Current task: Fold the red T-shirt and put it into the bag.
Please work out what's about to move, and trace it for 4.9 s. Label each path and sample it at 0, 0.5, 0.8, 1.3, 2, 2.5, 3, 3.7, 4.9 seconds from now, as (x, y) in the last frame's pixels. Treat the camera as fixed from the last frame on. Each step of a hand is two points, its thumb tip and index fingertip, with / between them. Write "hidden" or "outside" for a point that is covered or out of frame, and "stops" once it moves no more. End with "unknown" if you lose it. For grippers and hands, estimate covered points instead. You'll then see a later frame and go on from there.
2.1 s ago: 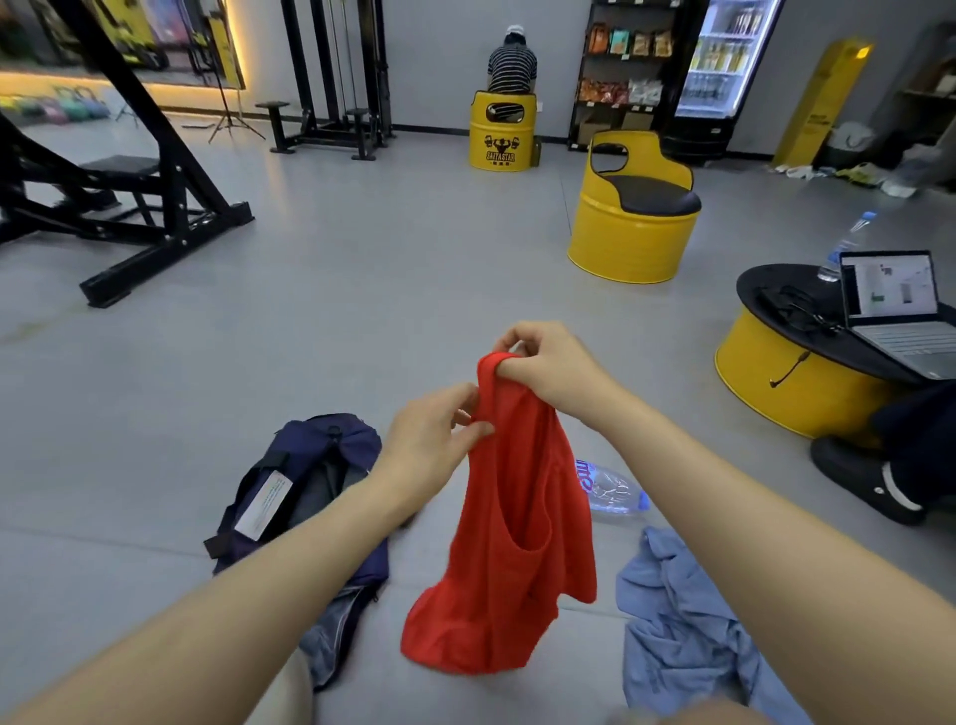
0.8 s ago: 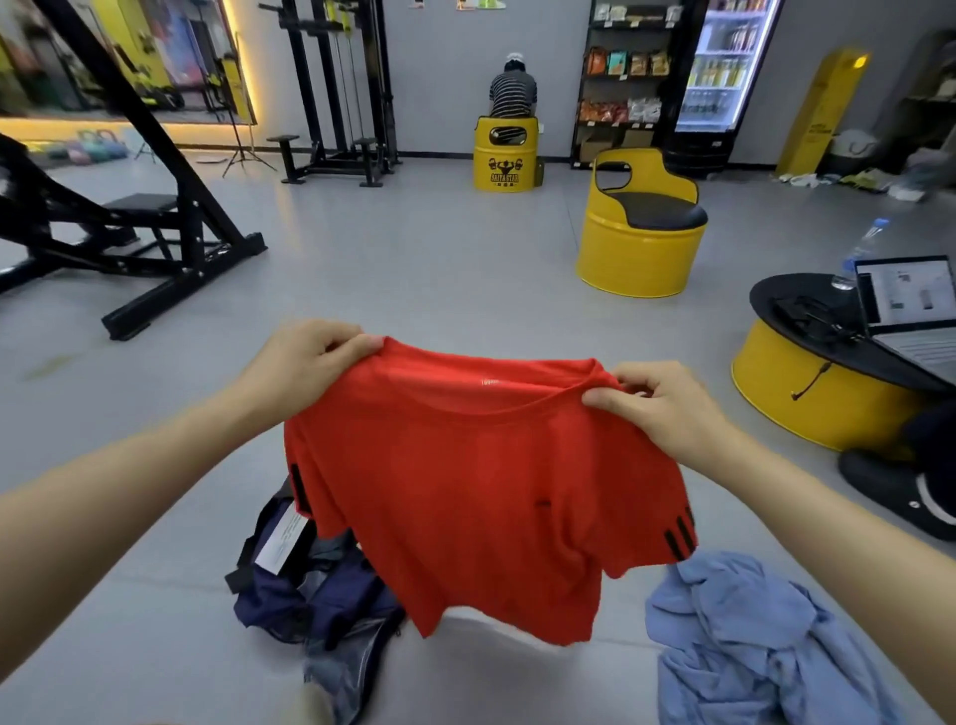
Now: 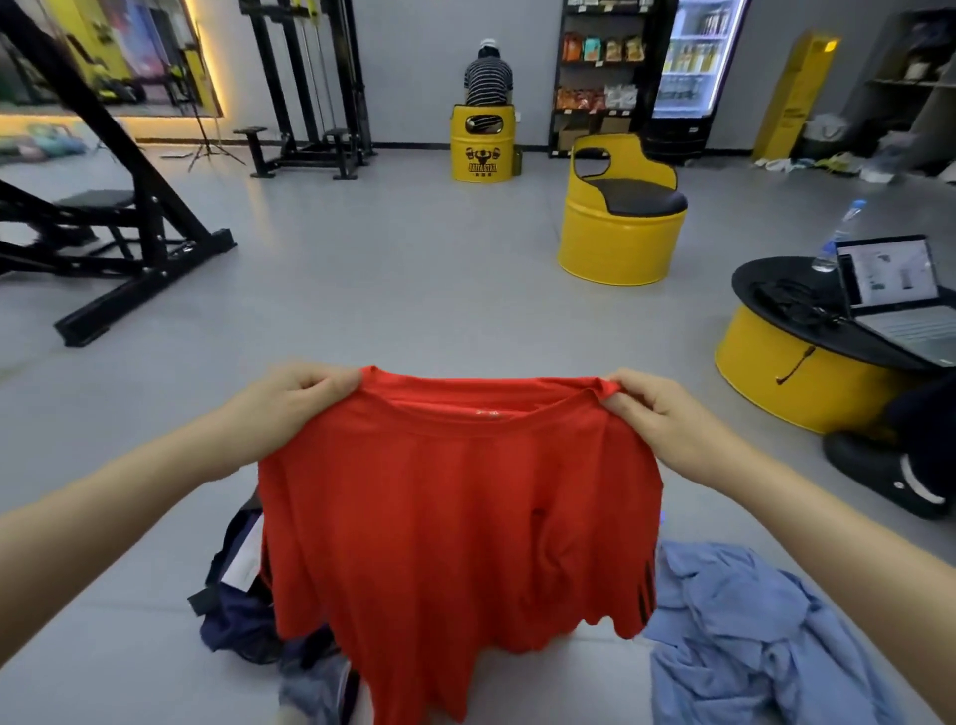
red T-shirt: (456, 523) (465, 424) (469, 324) (484, 519) (493, 589) (496, 573) (502, 562) (507, 554) (480, 577)
left hand: (366, 373)/(377, 419) (405, 267)/(402, 282) (397, 236)/(387, 252) (431, 602)/(435, 601) outside (584, 632)/(580, 630) (632, 626)/(626, 621) (619, 589)/(622, 589) (490, 676)/(510, 645)
right hand: (598, 392)/(598, 415) (578, 298)/(585, 315) (599, 239)/(610, 263) (573, 617)/(572, 615) outside (614, 595)/(644, 598) (659, 659)/(662, 648) (657, 658)/(652, 646) (536, 703)/(534, 697)

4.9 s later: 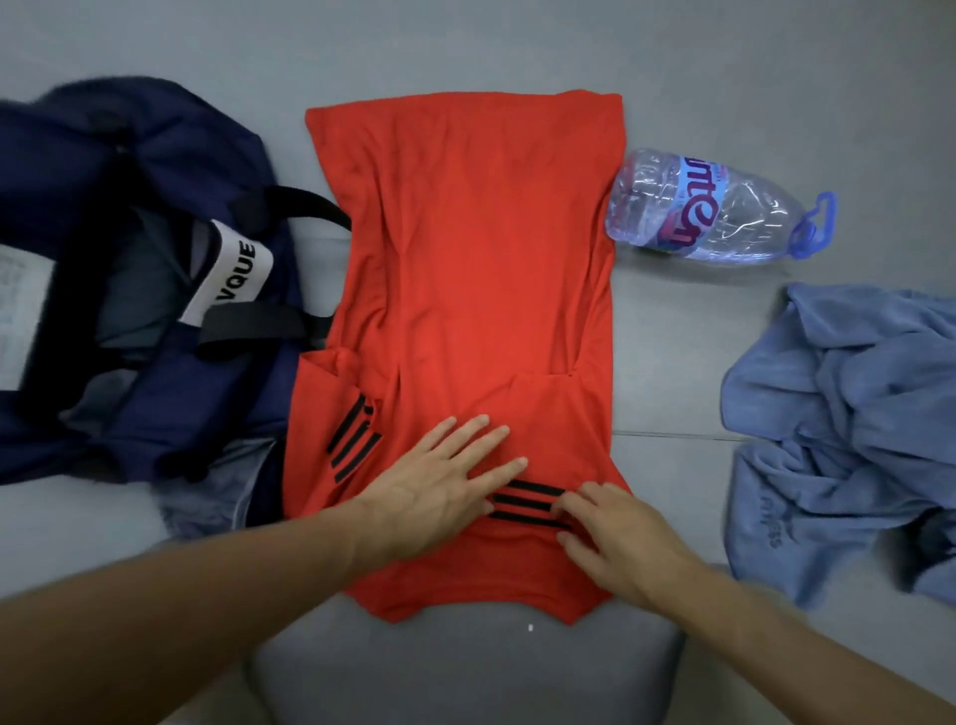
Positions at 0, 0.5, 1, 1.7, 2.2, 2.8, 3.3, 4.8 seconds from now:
red T-shirt: (471, 351) (481, 333) (472, 342) (476, 329) (474, 340) (476, 341) (475, 363) (474, 417)
left hand: (487, 497)/(520, 453) (332, 444)/(342, 390) (381, 435)/(351, 400) (401, 528)/(401, 521) (371, 526)/(406, 486) (357, 596)/(397, 529) (354, 623)/(387, 550) (347, 646)/(379, 637)
right hand: (559, 532)/(552, 515) (362, 425)/(368, 398) (356, 379)/(351, 374) (375, 390)/(369, 381) (464, 482)/(457, 473) (589, 635)/(541, 537) (613, 614)/(588, 539) (592, 618)/(551, 602)

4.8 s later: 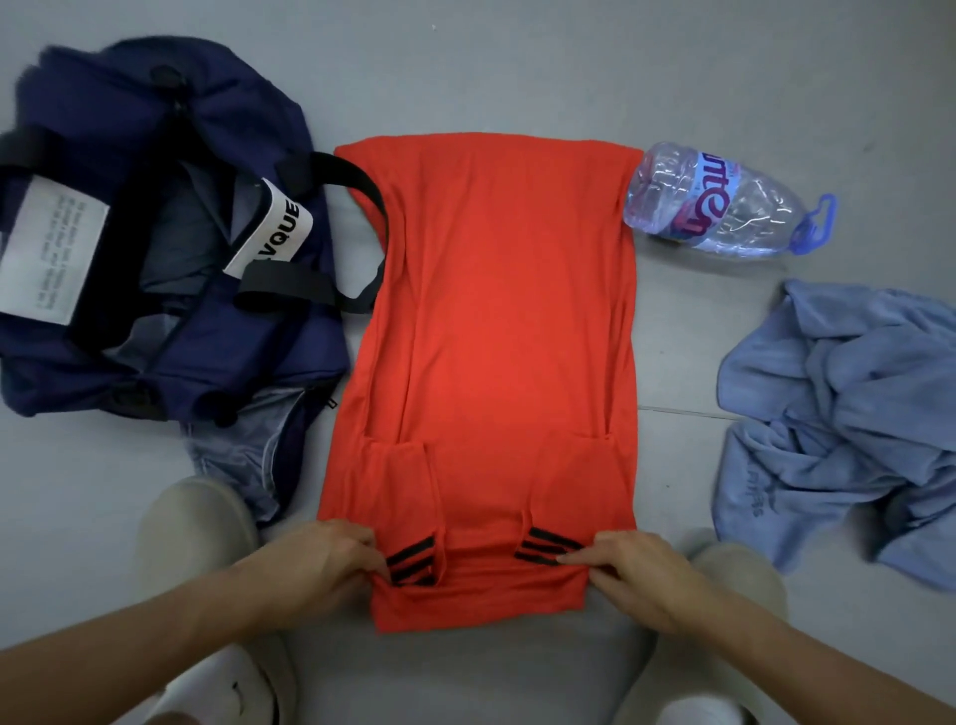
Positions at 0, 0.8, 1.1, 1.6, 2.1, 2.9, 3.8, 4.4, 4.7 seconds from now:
red T-shirt: (490, 381) (497, 295) (492, 289) (494, 399) (521, 420) (523, 376) (520, 366) (517, 383) (511, 357)
left hand: (365, 578)/(393, 575) (393, 146)/(396, 144) (440, 275)/(456, 244) (424, 462)/(430, 408) (474, 374)/(508, 323) (456, 437)/(479, 370) (407, 490)/(420, 483) (405, 481)/(404, 478) (411, 332)/(410, 340)
right hand: (589, 568)/(551, 554) (599, 157)/(598, 158) (531, 271)/(532, 227) (562, 499)/(566, 441) (531, 407)/(521, 356) (602, 468)/(577, 402) (581, 512)/(562, 480) (611, 535)/(585, 487) (607, 351)/(590, 329)

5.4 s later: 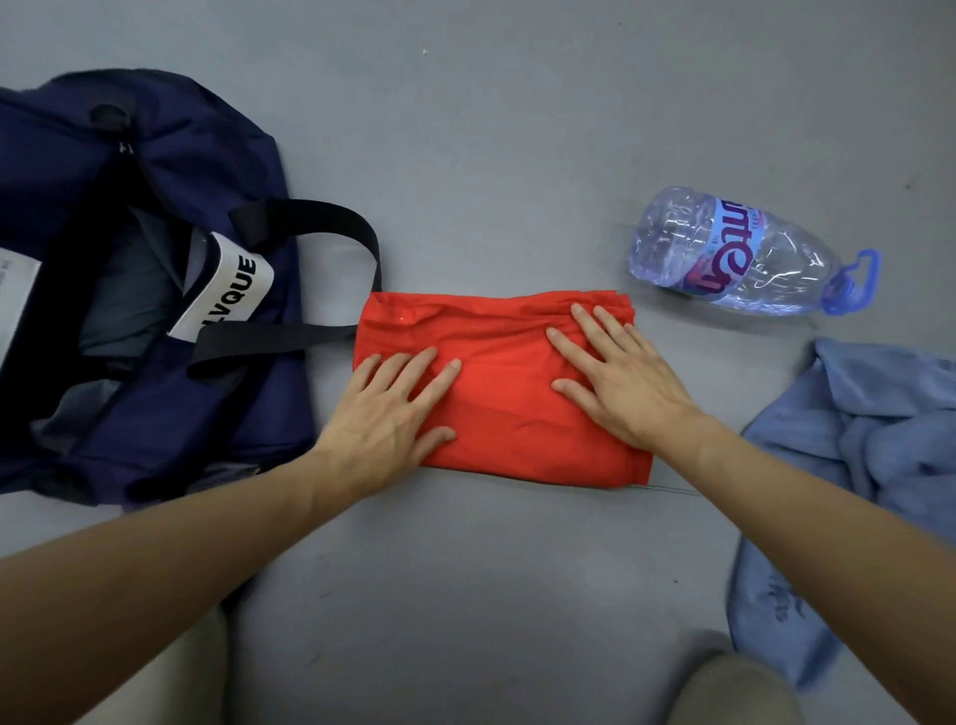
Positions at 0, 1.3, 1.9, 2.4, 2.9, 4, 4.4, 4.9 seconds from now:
red T-shirt: (505, 389) (482, 412) (491, 406) (477, 441) (475, 441) (477, 436) (477, 436) (478, 421)
left hand: (443, 427)/(444, 367) (366, 532)/(419, 488) (400, 530)/(421, 501) (420, 468)/(418, 465) (408, 487)/(414, 474) (412, 526)/(406, 511) (407, 499)/(394, 496) (389, 472)/(379, 468)
right hand: (560, 379)/(557, 328) (540, 554)/(508, 511) (526, 532)/(513, 506) (534, 508)/(522, 478) (551, 605)/(511, 506) (566, 579)/(533, 561) (570, 572)/(555, 553) (578, 482)/(594, 495)

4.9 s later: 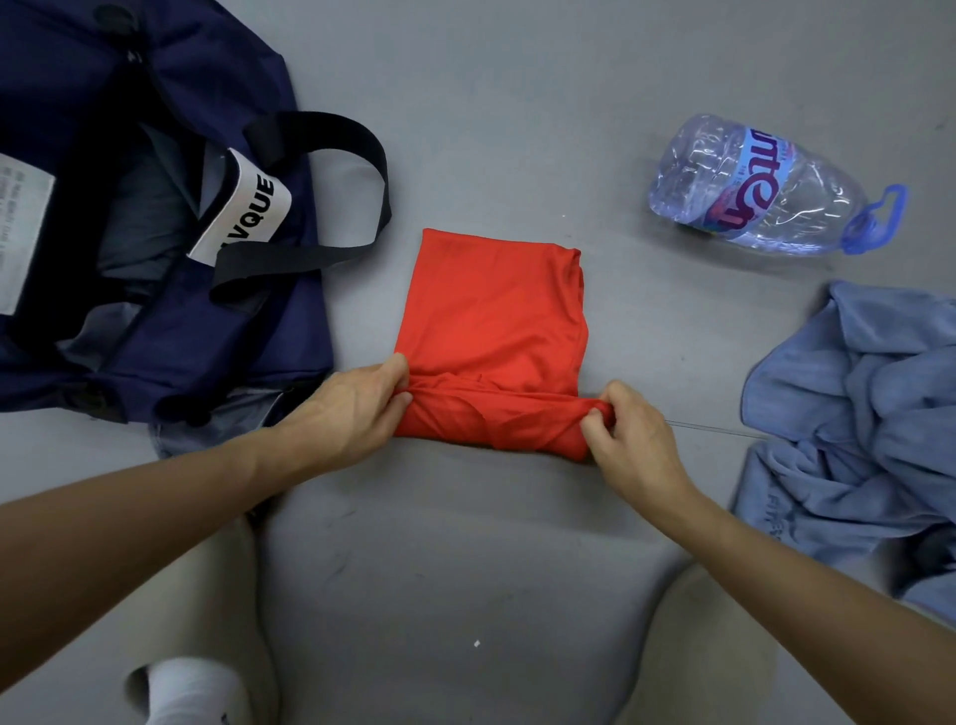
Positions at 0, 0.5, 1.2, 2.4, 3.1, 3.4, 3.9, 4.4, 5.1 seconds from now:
red T-shirt: (496, 351) (492, 348) (491, 344) (483, 361) (484, 373) (479, 379) (481, 396) (475, 417) (272, 340)
left hand: (409, 398)/(399, 395) (399, 410)/(421, 408) (410, 440)/(444, 382) (424, 387)/(431, 357) (431, 378)/(430, 361) (440, 355)/(415, 334) (405, 340)/(405, 298) (456, 372)/(470, 322) (283, 273)/(268, 123)
right hand: (591, 413)/(606, 424) (583, 444)/(560, 433) (546, 462)/(538, 391) (537, 453)/(522, 381) (536, 399)/(535, 357) (537, 391)/(525, 337) (500, 434)/(475, 367) (481, 391)/(474, 327) (308, 312)/(257, 174)

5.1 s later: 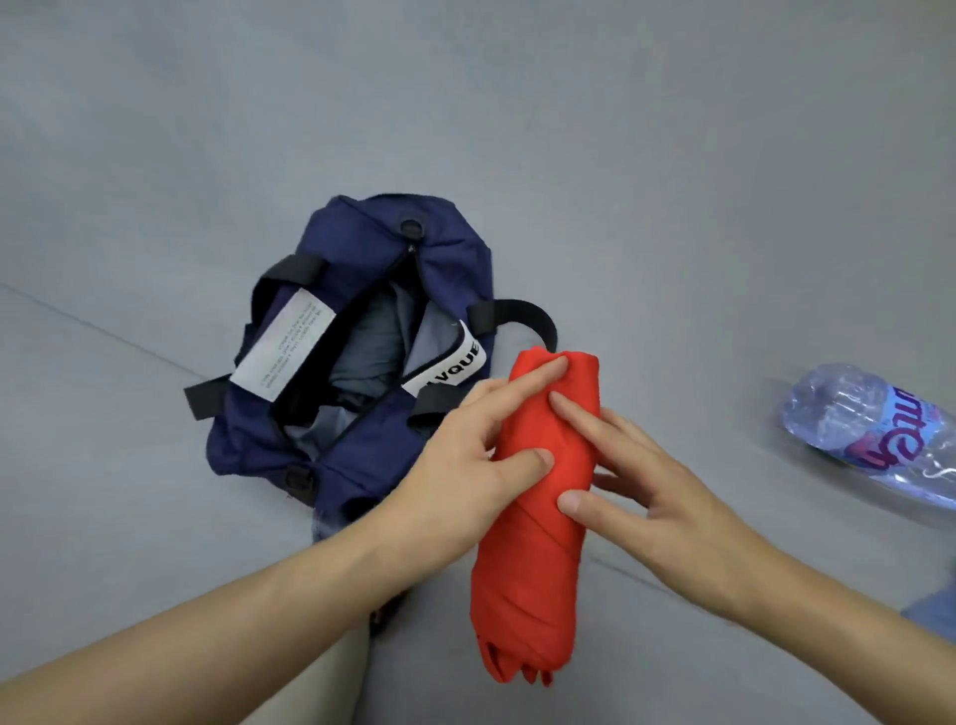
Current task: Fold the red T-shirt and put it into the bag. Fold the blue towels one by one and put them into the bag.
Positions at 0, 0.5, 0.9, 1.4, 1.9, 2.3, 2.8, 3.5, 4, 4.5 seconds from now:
red T-shirt: (535, 511) (338, 390) (365, 380) (334, 347) (339, 331) (344, 312) (349, 319) (382, 290) (368, 298) (410, 351)
navy duffel bag: (358, 351) (358, 351) (358, 368) (339, 365) (335, 356) (321, 339) (331, 340) (349, 314) (358, 324) (413, 365)
left hand: (543, 457)/(567, 362) (342, 334)/(342, 284) (273, 351)/(285, 308) (254, 322)/(265, 282) (259, 317)/(270, 278) (253, 307)/(264, 267) (284, 331)/(280, 281) (388, 363)/(402, 302) (393, 373)/(395, 307) (596, 393)/(588, 311)
right hand: (560, 494)/(553, 393) (337, 399)/(339, 315) (364, 377)/(376, 319) (352, 350)/(330, 288) (312, 362)/(348, 289) (325, 341)/(352, 270) (359, 315)/(376, 283) (440, 330)/(417, 243) (442, 376)/(425, 304) (838, 561)/(843, 485)

